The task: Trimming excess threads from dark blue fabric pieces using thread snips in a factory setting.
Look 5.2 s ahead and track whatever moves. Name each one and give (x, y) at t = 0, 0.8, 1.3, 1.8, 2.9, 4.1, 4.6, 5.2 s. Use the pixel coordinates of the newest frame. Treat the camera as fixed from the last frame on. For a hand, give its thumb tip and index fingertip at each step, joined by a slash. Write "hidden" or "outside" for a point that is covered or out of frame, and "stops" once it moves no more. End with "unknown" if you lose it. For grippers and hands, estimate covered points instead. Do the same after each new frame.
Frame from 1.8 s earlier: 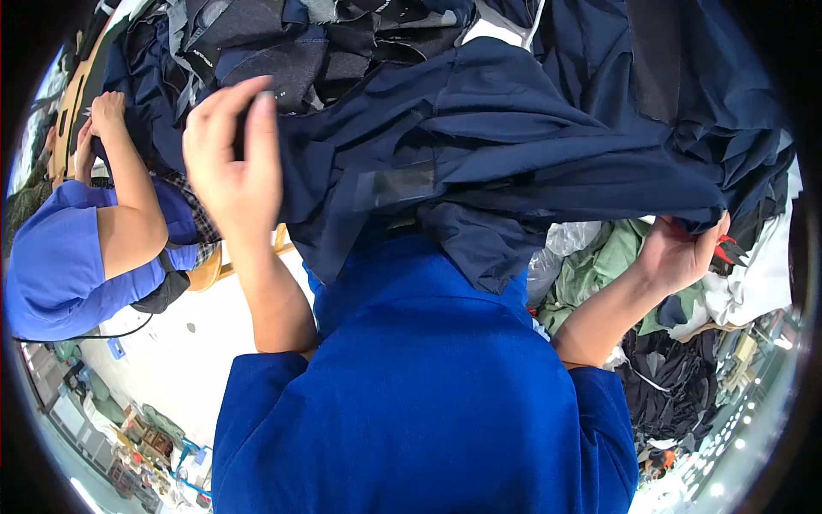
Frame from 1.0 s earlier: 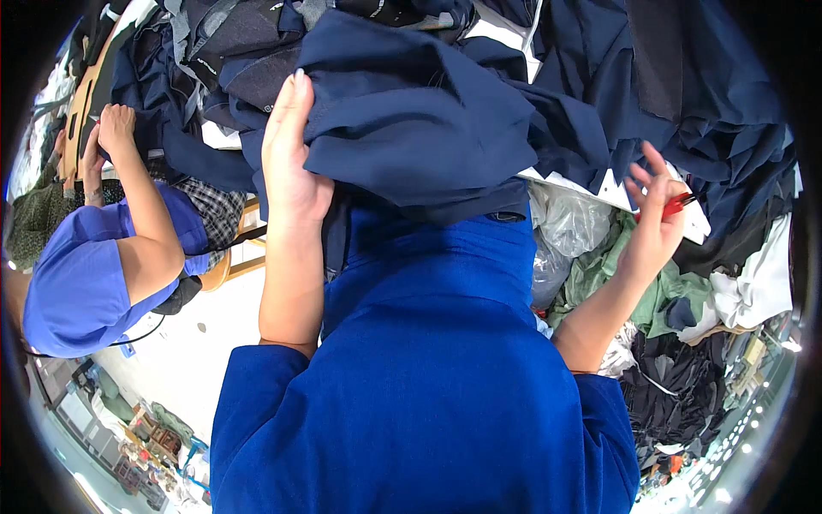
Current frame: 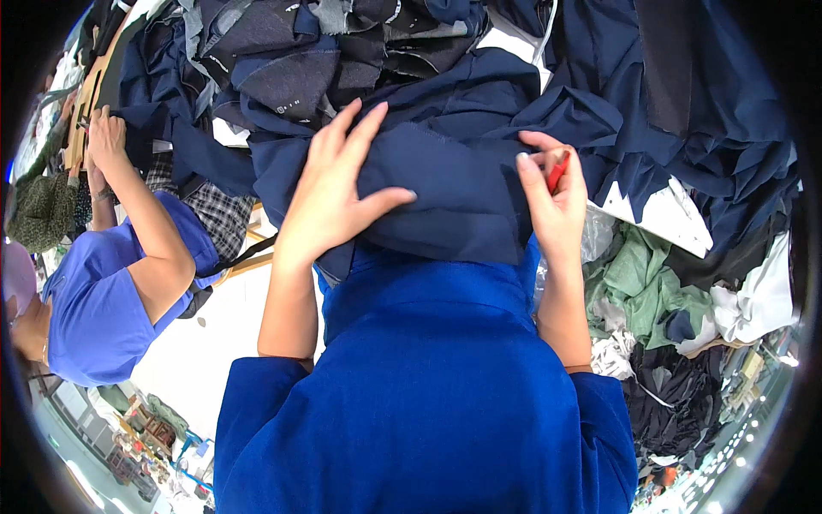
red thread snips: (556, 171) (657, 150) (697, 145) (557, 147) hidden (566, 137) (543, 145) (538, 159)
navy garment piece: (443, 180) outside hidden hidden hidden hidden hidden hidden
left hand: (396, 193)/(385, 110) (347, 153)/(304, 56) (449, 151)/(455, 124) (458, 139)/(469, 111) (452, 116)/(468, 94) (428, 170)/(451, 133) outside outside

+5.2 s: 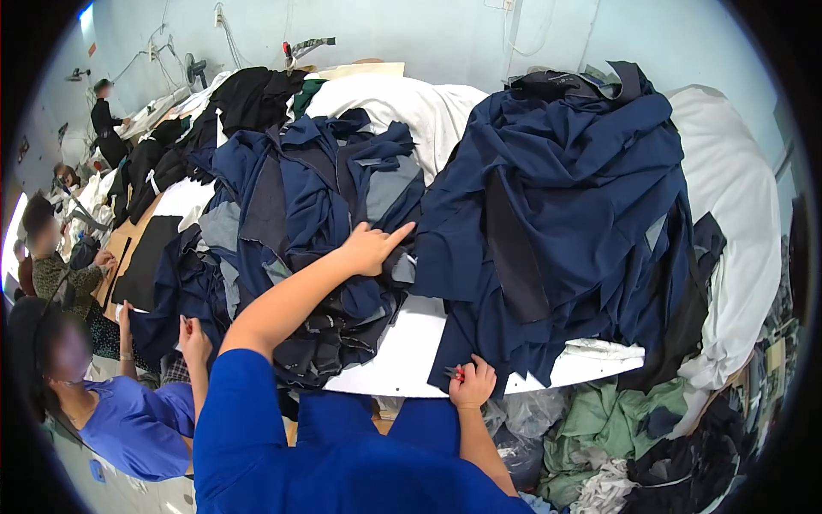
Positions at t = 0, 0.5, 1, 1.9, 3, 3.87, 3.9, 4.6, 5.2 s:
red thread snips: (457, 374) (465, 369) (468, 394) (493, 404) (485, 398) (529, 277) (531, 279) (537, 291) (493, 301)
navy garment piece with grey facing: (389, 212) (337, 398) (362, 413) (374, 425) (370, 435) (375, 435) stops
pile of navy garments: (565, 225) (565, 225) (565, 225) (565, 225) (565, 225) (558, 241) (557, 241) (559, 246) (519, 278)
pile of navy and grey fabric pieces: (308, 238) (308, 238) (308, 238) (308, 238) (308, 238) (308, 238) (308, 238) (293, 242) (272, 270)
left hand: (378, 261)/(410, 224) (274, 480)/(313, 431) (382, 461)/(379, 427) (406, 397)/(403, 379) (406, 411)/(409, 397) (400, 414)/(407, 404) (402, 412)/(408, 403) (356, 290)/(359, 277) (333, 316)/(349, 294)
right hand: (459, 369)/(466, 369) (467, 366)/(473, 361) (467, 384)/(456, 386) (488, 395)/(485, 404) (466, 395)/(474, 394) (540, 280)/(542, 274) (539, 281)/(540, 273) (544, 298)/(544, 281) (491, 317)/(497, 293)

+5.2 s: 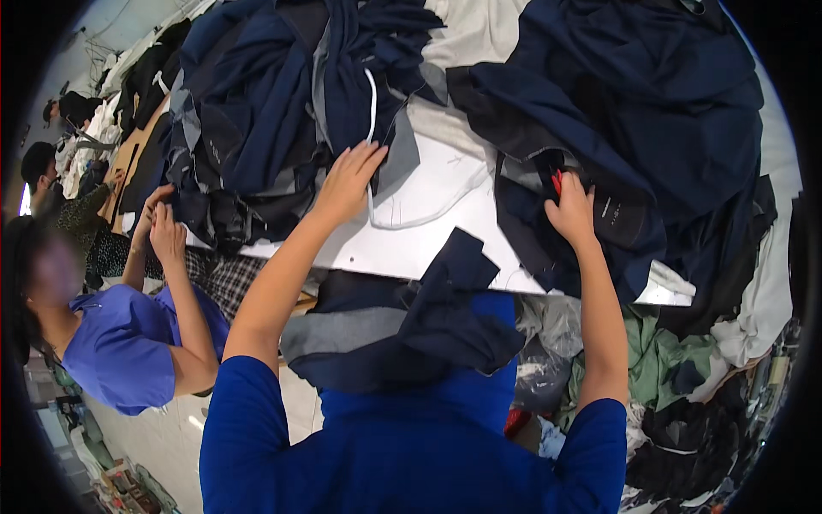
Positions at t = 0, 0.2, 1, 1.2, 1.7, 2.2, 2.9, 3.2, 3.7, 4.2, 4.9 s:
red thread snips: (557, 181) (559, 199) (502, 318) (529, 312) (520, 315) (536, 337) (502, 348) (484, 362) (485, 354) stops
pile of navy garments: (629, 128) (600, 204) stops
pile of navy and grey fabric pieces: (283, 109) (270, 195) stops
left hand: (361, 178)/(384, 150) (357, 201)/(371, 173) (377, 298)/(390, 294) (365, 277)/(377, 261) (450, 334)/(451, 332) (432, 351)/(436, 340) (429, 346)/(436, 335) (430, 341)/(438, 331) (434, 348)/(442, 335) (432, 338)/(442, 328) (431, 336)/(441, 326)
right hand: (553, 200)/(562, 172) (545, 213)/(559, 189) (471, 324)/(488, 319) (494, 311)/(513, 311) (494, 310)/(509, 315) (530, 333)/(521, 313) (504, 349)/(506, 319) (470, 368)/(479, 347) (470, 356)/(478, 342) (466, 361)/(486, 340) (462, 358)/(484, 338)

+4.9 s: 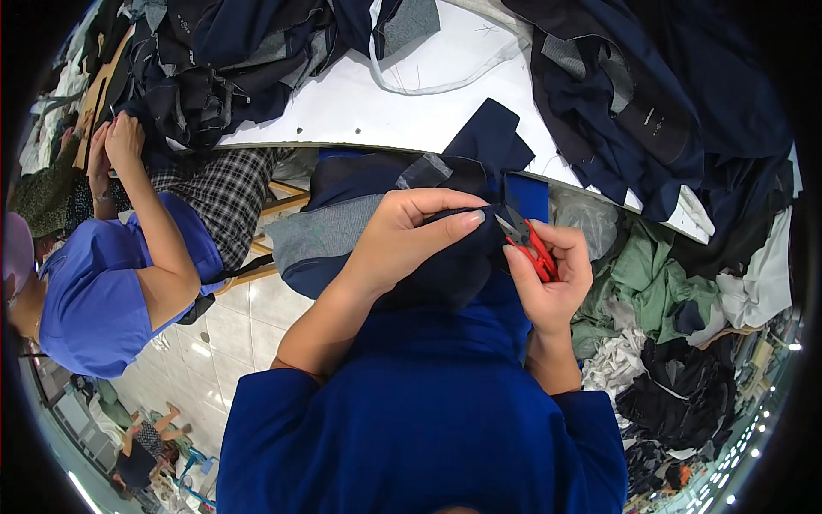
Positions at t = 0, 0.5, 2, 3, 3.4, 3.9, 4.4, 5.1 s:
red thread snips: (529, 245) (527, 244) (519, 245) (517, 247) (513, 246) (545, 225) (544, 207) (519, 248)
left hand: (474, 219)/(485, 207) (474, 218)/(487, 207) (468, 217)/(484, 206) (471, 218)/(485, 209) (473, 223)/(485, 214) (479, 233)/(490, 228) (486, 248)/(491, 239) (471, 220)/(478, 208)
right hand: (507, 250)/(535, 227) (505, 249)/(533, 225) (502, 242)/(526, 228) (501, 241)/(521, 236) (500, 241)/(518, 238) (509, 225)/(517, 207) (504, 213)/(514, 188) (501, 247)/(520, 205)

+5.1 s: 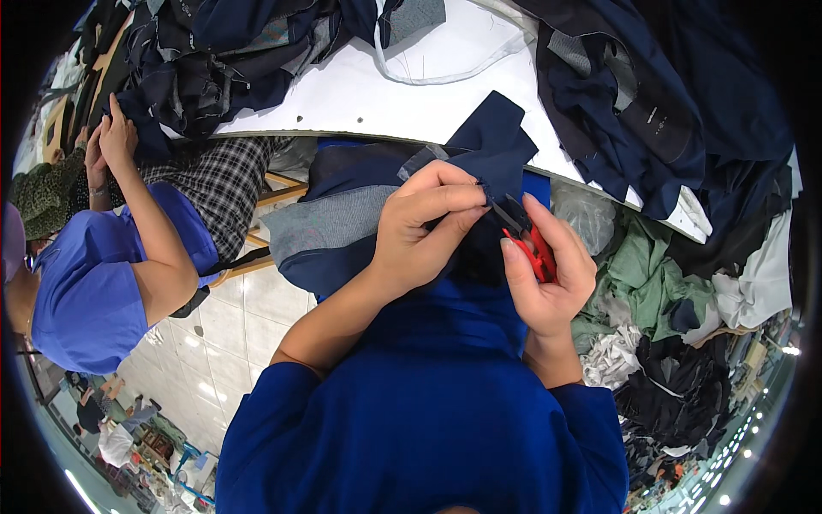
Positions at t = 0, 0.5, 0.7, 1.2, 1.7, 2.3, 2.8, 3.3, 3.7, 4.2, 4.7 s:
red thread snips: (528, 240) (531, 236) (531, 236) (532, 243) (530, 240) (533, 242) (526, 254) (524, 251) (550, 241) (525, 251) (524, 250)
left hand: (479, 211)/(487, 199) (483, 211)/(491, 202) (485, 212)/(496, 203) (474, 208)/(484, 196) (475, 209)/(486, 198) (476, 215)/(485, 201) (456, 219)/(475, 217) (457, 219)/(479, 217) (472, 241)/(491, 239) (458, 221)/(479, 222) (454, 218)/(478, 222)
right hand: (509, 240)/(531, 197) (511, 236)/(534, 194) (510, 235)/(534, 198) (515, 243)/(535, 210) (509, 243)/(531, 209) (513, 242)/(537, 209) (507, 252)/(527, 219) (504, 253)/(523, 216) (527, 235)/(555, 204) (506, 252)/(526, 216) (504, 253)/(523, 217)

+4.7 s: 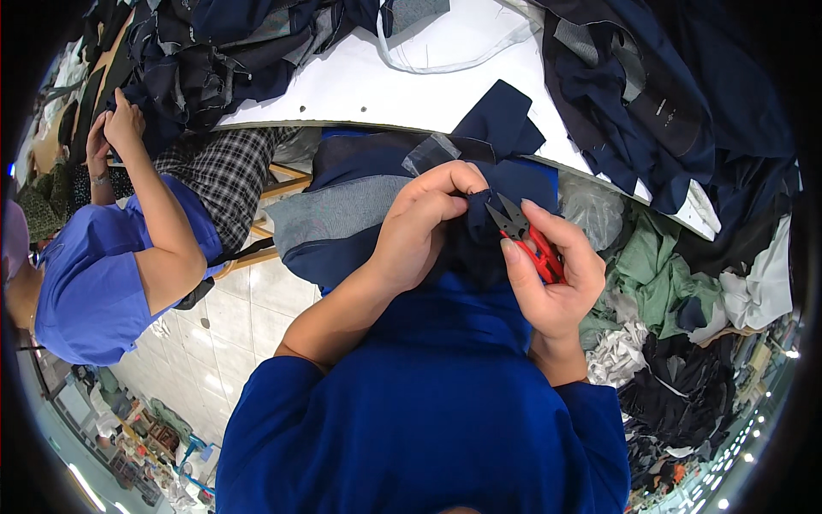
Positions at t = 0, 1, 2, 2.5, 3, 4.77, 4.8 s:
red thread snips: (529, 240) (509, 223) (523, 230) (560, 163) (529, 221) stops
left hand: (457, 207)/(482, 211) (459, 208)/(477, 209) (450, 199)/(464, 202) (475, 237)/(486, 242) (454, 201)/(469, 204) (469, 206)/(485, 205) (470, 207)/(486, 205)
right hand: (510, 243)/(529, 205) (524, 212)/(493, 186) (502, 236)/(522, 199) (561, 175)/(566, 145) (513, 226)/(524, 187) (505, 226)/(524, 193) (504, 227)/(523, 193)

